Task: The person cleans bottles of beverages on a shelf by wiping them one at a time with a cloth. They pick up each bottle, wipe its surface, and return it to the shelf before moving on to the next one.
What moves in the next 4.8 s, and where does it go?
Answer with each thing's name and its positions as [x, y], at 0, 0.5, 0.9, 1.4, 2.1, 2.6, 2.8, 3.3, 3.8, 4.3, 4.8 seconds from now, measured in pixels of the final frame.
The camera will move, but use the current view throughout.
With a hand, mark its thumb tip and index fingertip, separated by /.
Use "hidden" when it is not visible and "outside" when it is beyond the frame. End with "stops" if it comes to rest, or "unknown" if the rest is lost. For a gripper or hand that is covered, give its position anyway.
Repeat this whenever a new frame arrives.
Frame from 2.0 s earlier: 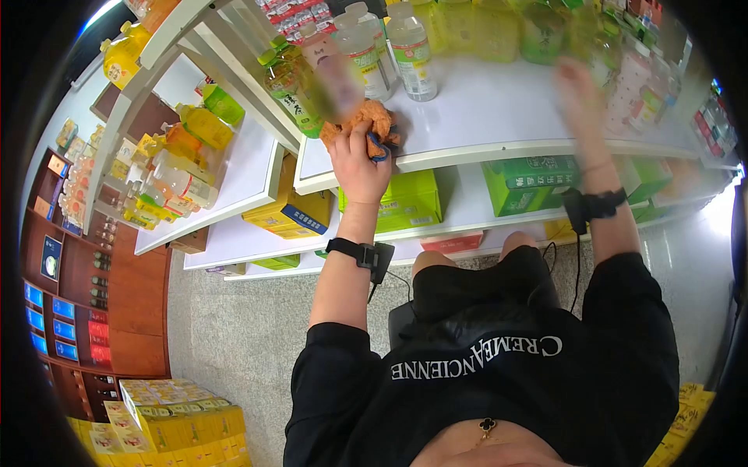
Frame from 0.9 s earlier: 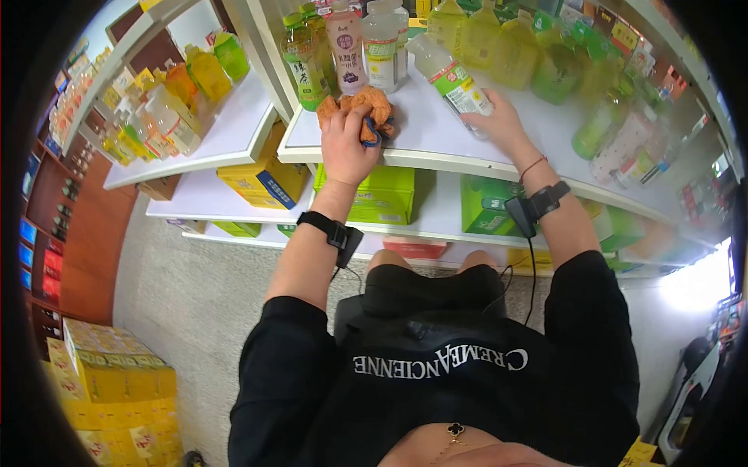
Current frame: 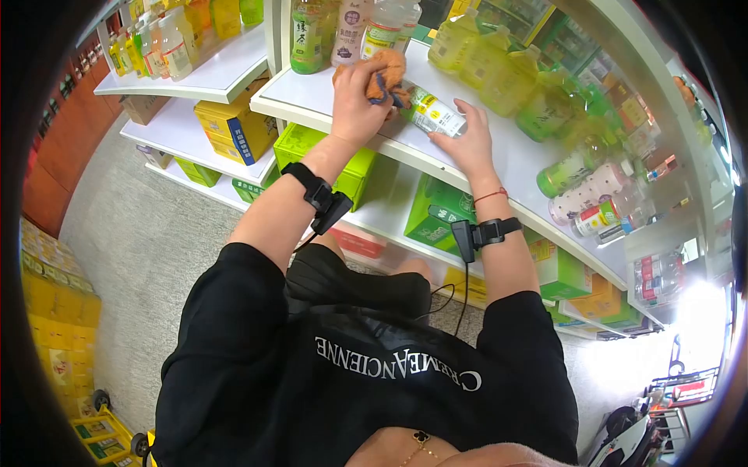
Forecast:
orange cloth with blue trim: [380, 75] [434, 98] [395, 77] [431, 99] [411, 89] [391, 80] [390, 78] [435, 106] [399, 79] [438, 110] [412, 78]
clear bottle with green and white label: [430, 112] [434, 113] [438, 114] [450, 138] [447, 124] [437, 112] [438, 112] [459, 124] [443, 113] [389, 87] [440, 122]
left hand: [385, 94]/[381, 66] [432, 133]/[454, 109] [406, 95]/[404, 68] [429, 130]/[446, 103] [423, 120]/[433, 93] [403, 101]/[404, 72] [400, 101]/[399, 67] [429, 134]/[446, 110] [406, 105]/[408, 75] [433, 132]/[450, 100] [422, 94]/[421, 65]
right hand: [433, 137]/[456, 102] [441, 133]/[465, 103] [438, 136]/[464, 107] [453, 122]/[467, 112] [471, 109]/[471, 109] [461, 113]/[470, 105] [458, 114]/[469, 103] [446, 126]/[468, 108] [449, 125]/[468, 108] [458, 127]/[469, 107] [452, 133]/[462, 110]

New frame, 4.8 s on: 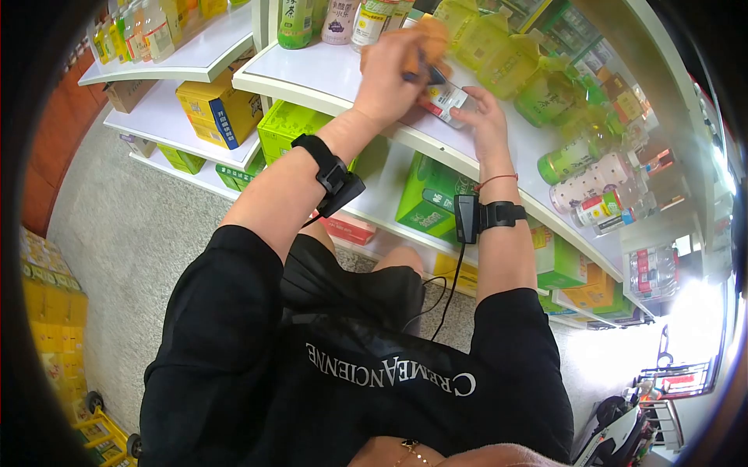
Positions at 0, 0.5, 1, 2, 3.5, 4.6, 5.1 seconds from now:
orange cloth with blue trim: [413, 49] [449, 72] [451, 78] [430, 86] [469, 90] [444, 87] [471, 88]
clear bottle with green and white label: [442, 98] [383, 63] [410, 83] [404, 76] [422, 83] [411, 82] [424, 83]
left hand: [422, 68]/[423, 36] [467, 107]/[479, 76] [407, 67]/[408, 45] [409, 68]/[399, 61] [405, 65]/[387, 55] [407, 68]/[386, 57] [411, 67]/[388, 57]
right hand: [453, 112]/[463, 88] [449, 102]/[488, 66] [467, 97]/[486, 85] [433, 96]/[459, 65] [462, 100]/[484, 82] [444, 112]/[455, 81] [469, 101]/[491, 86]

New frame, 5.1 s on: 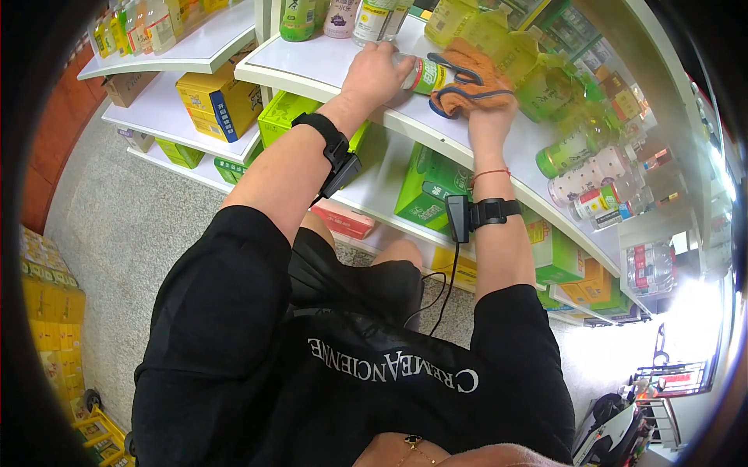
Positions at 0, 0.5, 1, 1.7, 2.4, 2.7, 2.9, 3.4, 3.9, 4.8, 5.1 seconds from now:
orange cloth with blue trim: [471, 82] [448, 80] [480, 86] [464, 83] [454, 81] [466, 83] [481, 86] [455, 82] [487, 88] [474, 86] [458, 83]
left hand: [412, 60]/[389, 50] [414, 63]/[395, 50] [419, 81]/[415, 55] [422, 84]/[416, 59] [418, 66]/[412, 59] [419, 68]/[410, 56] [421, 70]/[410, 56] [422, 73]/[408, 56] [425, 74]/[407, 57] [426, 79]/[412, 60] [428, 79]/[413, 61]
right hand: [469, 94]/[491, 80] [450, 102]/[461, 74] [473, 92]/[494, 80] [460, 94]/[483, 76] [448, 98]/[469, 74] [463, 94]/[485, 77] [473, 94]/[495, 84] [448, 99]/[467, 74] [480, 92]/[500, 85] [471, 94]/[494, 80] [455, 96]/[473, 75]

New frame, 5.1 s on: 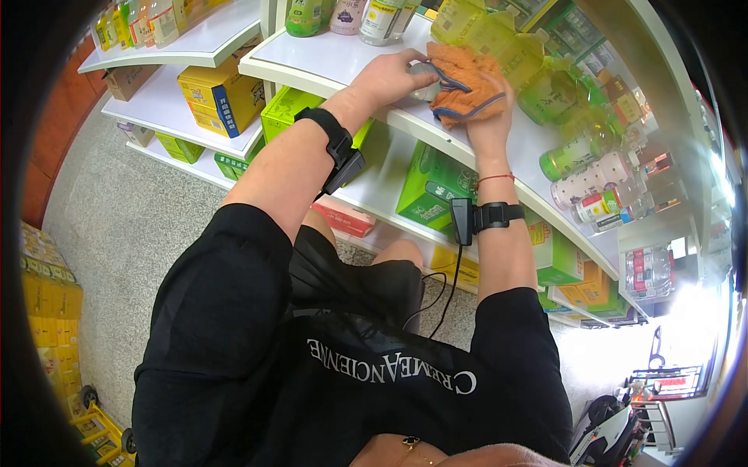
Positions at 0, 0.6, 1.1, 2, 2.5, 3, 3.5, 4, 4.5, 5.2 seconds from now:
orange cloth with blue trim: [466, 84] [483, 88] [474, 84] [470, 84] [489, 91] [471, 85] [483, 89] [482, 88] [472, 87] [489, 90]
clear bottle with green and white label: [425, 82] [438, 85] [430, 80] [428, 79] [441, 84] [426, 78] [438, 83] [437, 81] [428, 80] [440, 83]
right hand: [462, 97]/[481, 76] [478, 95]/[497, 81] [465, 98]/[483, 79] [466, 94]/[485, 77] [487, 95]/[507, 86] [467, 97]/[484, 78] [480, 95]/[500, 82] [478, 96]/[498, 82] [467, 99]/[485, 79] [490, 100]/[509, 89]

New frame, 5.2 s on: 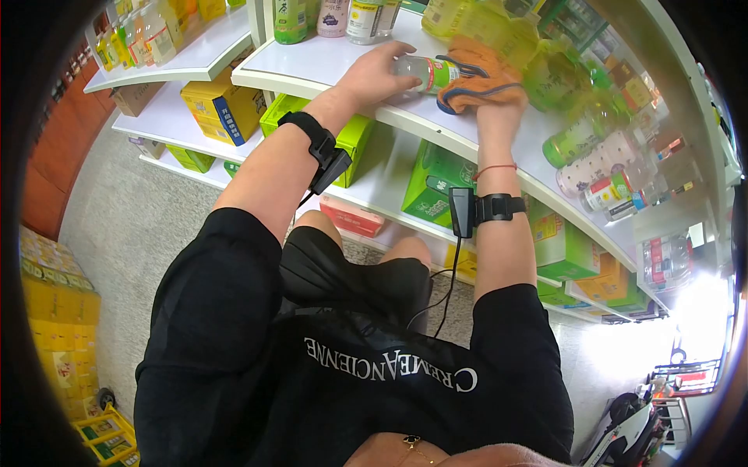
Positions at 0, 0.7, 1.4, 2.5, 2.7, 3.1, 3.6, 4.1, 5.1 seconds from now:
orange cloth with blue trim: [479, 77] [488, 80] [466, 89] hidden hidden [455, 89] [458, 88] [460, 87] [451, 70]
clear bottle with green and white label: [429, 75] [421, 72] [410, 23] [550, 123] [553, 122] [560, 121] stops
green tea bottle: [289, 19] [289, 19] [289, 19] [289, 19] [289, 19] [289, 19] [294, 3] [332, 21] [412, 73]
left hand: [416, 82]/[411, 51] [413, 61]/[399, 51] outside [615, 114]/[598, 93] [615, 107]/[604, 82] outside outside outside [391, 49]/[378, 56]
right hand: [482, 87]/[500, 74] [492, 97]/[506, 84] [481, 93]/[485, 83] [466, 94]/[487, 72] [458, 102]/[472, 83] [470, 92]/[472, 88] [470, 89]/[471, 81] [474, 90]/[473, 82] [437, 85]/[453, 54]

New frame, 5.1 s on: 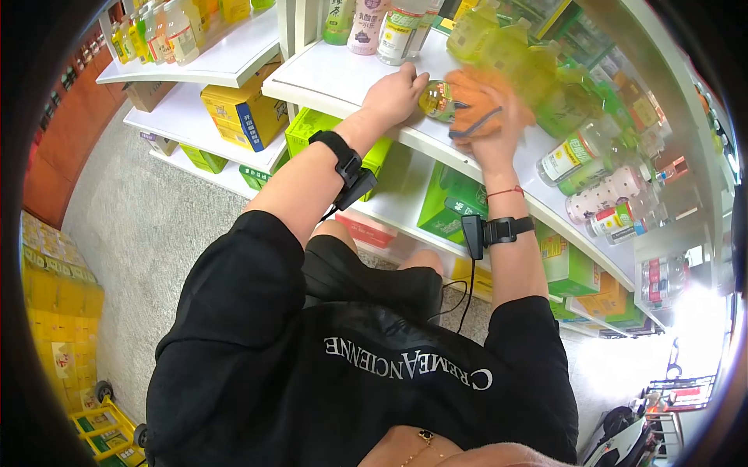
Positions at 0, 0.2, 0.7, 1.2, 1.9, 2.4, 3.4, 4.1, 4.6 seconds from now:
orange cloth with blue trim: [482, 105] [464, 102] [500, 112] [472, 104] [492, 109] [488, 105] [508, 110] [483, 103] [506, 110]
left hand: [426, 77]/[411, 81] [423, 76]/[408, 81] [424, 77]/[407, 82] [422, 77]/[407, 81] [410, 66]/[403, 64] [425, 73]/[406, 76] [428, 82]/[412, 76] [420, 84]/[418, 75] [416, 74]/[414, 66]
right hand: [467, 117]/[486, 91] [451, 114]/[463, 82] [490, 114]/[508, 96] [462, 124]/[476, 95] [480, 118]/[503, 97] [479, 120]/[493, 96] [499, 116]/[519, 102] [475, 120]/[490, 97] [498, 114]/[518, 103]

